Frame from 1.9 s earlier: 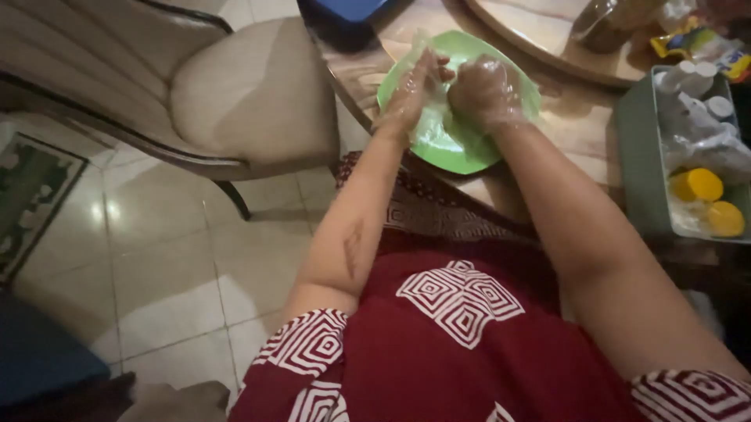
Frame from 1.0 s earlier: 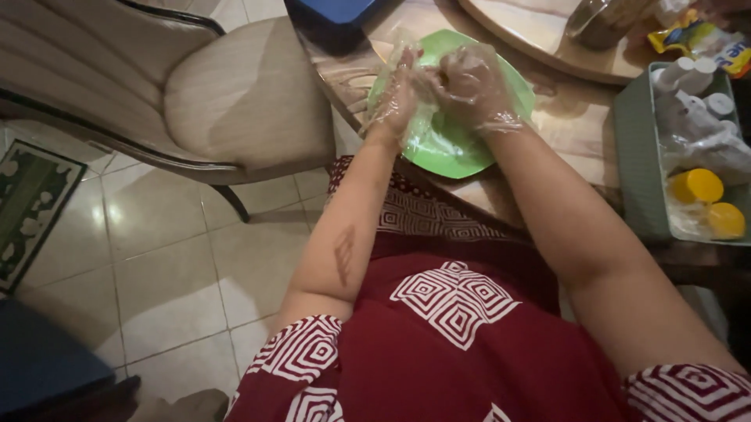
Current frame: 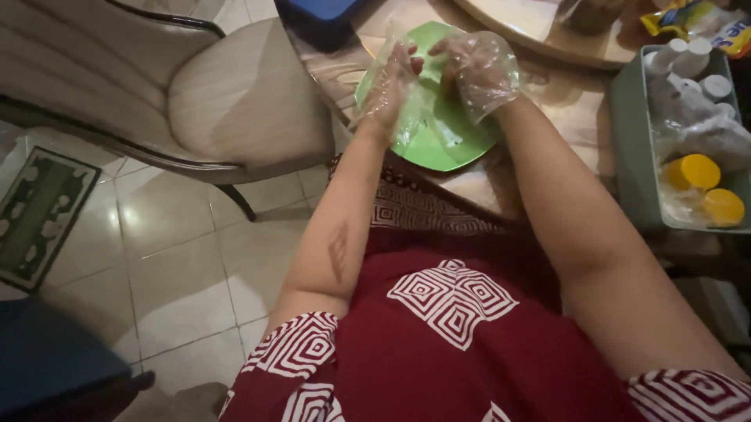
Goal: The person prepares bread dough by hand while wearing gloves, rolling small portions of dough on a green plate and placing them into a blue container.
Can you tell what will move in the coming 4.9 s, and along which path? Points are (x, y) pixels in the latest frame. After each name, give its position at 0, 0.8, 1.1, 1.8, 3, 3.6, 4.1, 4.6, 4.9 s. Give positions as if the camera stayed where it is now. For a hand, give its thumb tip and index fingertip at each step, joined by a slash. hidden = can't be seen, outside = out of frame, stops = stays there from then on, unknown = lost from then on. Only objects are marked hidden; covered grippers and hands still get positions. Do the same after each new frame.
brown dough ball: (449, 80) hidden hidden hidden hidden (443, 82) (466, 99) stops
left hand: (394, 44)/(420, 48) (470, 69)/(467, 75) (487, 82)/(485, 88) (475, 79)/(461, 97) (480, 121)/(471, 113) (445, 63)/(439, 73) (468, 89)/(459, 92) (479, 77)/(469, 92) (478, 107)/(464, 94)
right hand: (443, 63)/(434, 52) (533, 13)/outside (525, 8)/outside (525, 4)/outside (531, 5)/(490, 9) (523, 2)/(482, 7) (533, 8)/(496, 13) (525, 4)/(485, 11) (523, 9)/(485, 12)

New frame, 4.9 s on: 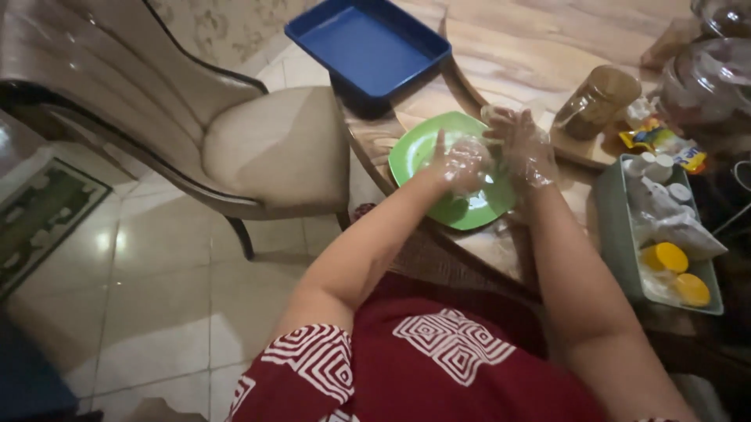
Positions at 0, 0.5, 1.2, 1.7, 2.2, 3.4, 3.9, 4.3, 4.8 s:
brown dough ball: (477, 165) (476, 163) hidden hidden (452, 168) (465, 159) (475, 141) (470, 153) (458, 162)
green plate: (454, 170) (461, 161) (459, 162) (455, 157) (456, 164) (467, 157) (459, 155) stops
left hand: (488, 177)/(477, 165) (489, 173)/(484, 168) (469, 174)/(466, 177) (495, 157)/(478, 159) (394, 100)/(421, 96) (457, 130)/(432, 112) (451, 132)/(428, 121) (455, 109)/(429, 99) (337, 217)/(316, 185)
right hand: (528, 109)/(498, 106) (535, 99)/(502, 98) (531, 105)/(496, 106) (530, 97)/(497, 103) (478, 156)/(465, 125) (450, 153)/(465, 148) (461, 128)/(470, 128) (460, 141)/(477, 135) (461, 156)/(471, 154)

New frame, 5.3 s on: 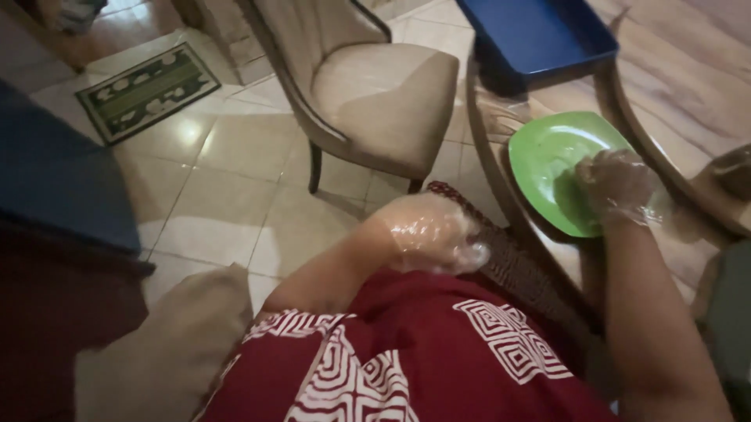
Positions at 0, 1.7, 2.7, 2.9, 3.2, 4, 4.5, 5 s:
brown dough ball: (586, 176) hidden (563, 169) (556, 175) (554, 174) (548, 173) (581, 169) hidden
green plate: (576, 172) (542, 179) (561, 175) (567, 174) (573, 169) (575, 176) (583, 174) (569, 168)
left hand: (491, 246)/(452, 247) (625, 191)/(613, 199) (601, 146)/(578, 164) (564, 161)/(581, 159) (577, 166)/(568, 170) (546, 140)/(564, 124) (570, 128)/(562, 137) (615, 176)/(596, 195)
right hand: (584, 157)/(602, 164) (683, 176)/(672, 172) (652, 168)/(666, 175) (704, 153)/(684, 165) (708, 152)/(677, 162) (539, 162)/(543, 166) (590, 146)/(583, 151) (695, 138)/(636, 145)

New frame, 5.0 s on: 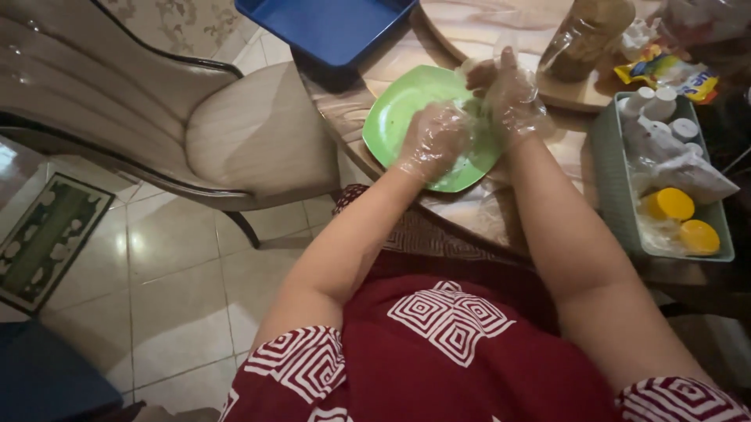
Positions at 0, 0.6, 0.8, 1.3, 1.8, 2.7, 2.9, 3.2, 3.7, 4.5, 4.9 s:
left hand: (471, 117)/(466, 141) (459, 140)/(458, 142) (461, 146)/(457, 136) (466, 131)/(457, 131) (470, 134)/(461, 125) (470, 131)/(463, 124) (469, 132)/(464, 129) (470, 129)/(463, 128) (471, 132)/(465, 131) (470, 133)/(459, 120) (463, 131)/(462, 119)
right hand: (516, 49)/(475, 79) (502, 52)/(463, 82) (501, 55)/(462, 90) (492, 54)/(472, 86) (501, 51)/(480, 75) (502, 53)/(478, 73) (501, 53)/(481, 78) (494, 48)/(488, 71) (499, 53)/(479, 80) (498, 53)/(475, 76) (471, 72)/(498, 25)

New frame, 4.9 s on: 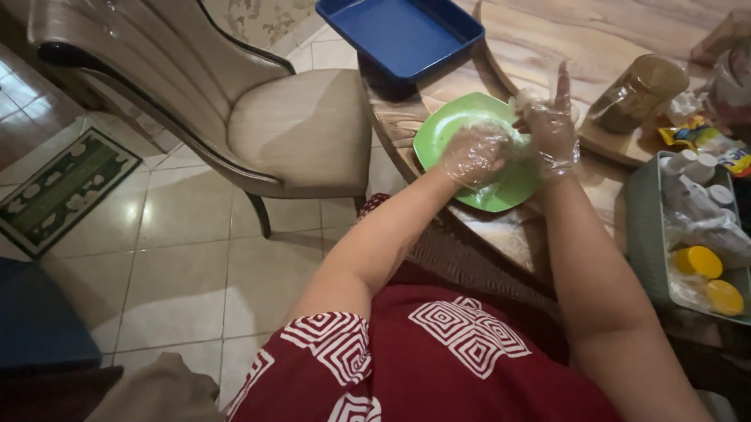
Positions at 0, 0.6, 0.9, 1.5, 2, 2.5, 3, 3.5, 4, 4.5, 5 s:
left hand: (507, 160)/(507, 149) (509, 165)/(499, 152) (507, 164)/(496, 150) (505, 155)/(499, 156) (512, 149)/(499, 166) (502, 157)/(495, 154) (519, 169)/(518, 120) (517, 154)/(523, 121) (523, 155)/(522, 116) (539, 147)/(522, 143) (480, 96)/(480, 60)
right hand: (530, 105)/(563, 68) (497, 120)/(498, 105) (491, 119)/(513, 119) (507, 125)/(507, 108) (506, 123)/(504, 109) (515, 116)/(534, 73) (548, 103)/(580, 63) (527, 97)/(563, 66) (542, 96)/(544, 81) (548, 97)/(573, 74) (548, 102)/(568, 73)

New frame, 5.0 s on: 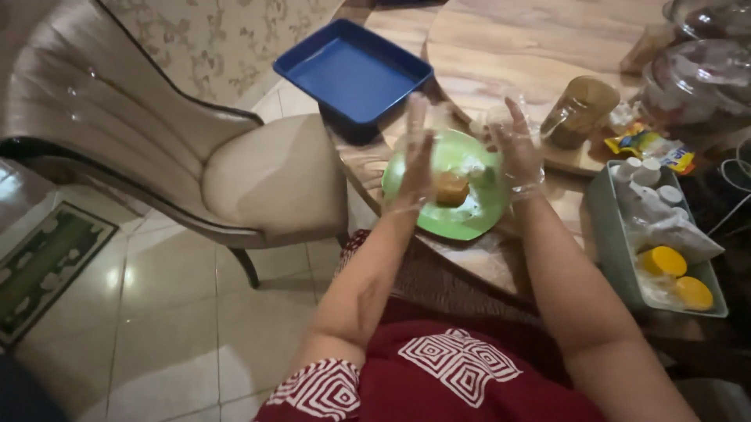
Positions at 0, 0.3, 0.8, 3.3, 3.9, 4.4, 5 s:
brown dough ball: (449, 188) (449, 188) hidden (450, 190) (454, 169) (454, 178) (445, 178)
green plate: (446, 184) (446, 184) (446, 184) (464, 178) (456, 179) stops
left hand: (434, 132)/(429, 99) (380, 148)/(409, 123) (415, 153)/(474, 134) (452, 205)/(436, 166) (439, 210)/(426, 172) (437, 210)/(432, 183) (440, 200)/(428, 176)
right hand: (498, 128)/(512, 98) (572, 120)/(629, 63) (680, 184)/(691, 166) (430, 184)/(433, 193) (437, 163)/(435, 155) (444, 173)/(442, 171) (445, 165)/(445, 170)

